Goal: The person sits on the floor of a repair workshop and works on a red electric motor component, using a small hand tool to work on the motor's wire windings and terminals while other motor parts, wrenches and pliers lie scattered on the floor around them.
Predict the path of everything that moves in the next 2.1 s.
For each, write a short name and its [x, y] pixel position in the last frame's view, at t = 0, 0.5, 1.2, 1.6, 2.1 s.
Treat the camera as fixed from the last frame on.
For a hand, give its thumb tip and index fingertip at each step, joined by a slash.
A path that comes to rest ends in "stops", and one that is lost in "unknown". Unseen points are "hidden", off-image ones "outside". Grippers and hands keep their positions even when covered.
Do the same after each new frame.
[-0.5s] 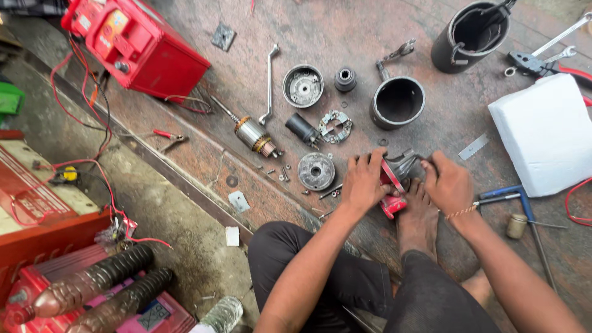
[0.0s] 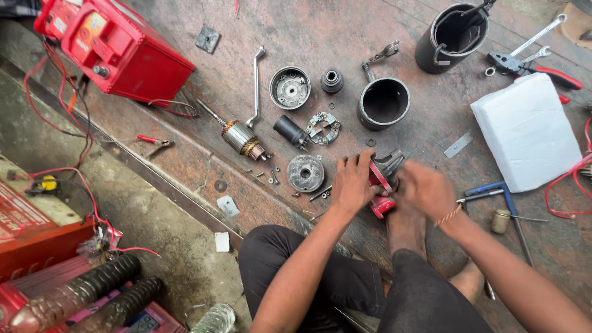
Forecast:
small thin metal hand tool: [411, 160] [412, 162] [407, 165] [410, 161] [400, 170]
right hand: [406, 172]/[411, 169] [418, 168]/[426, 166] [409, 171]/[415, 165] [410, 174]/[416, 170] [401, 175]/[408, 171]

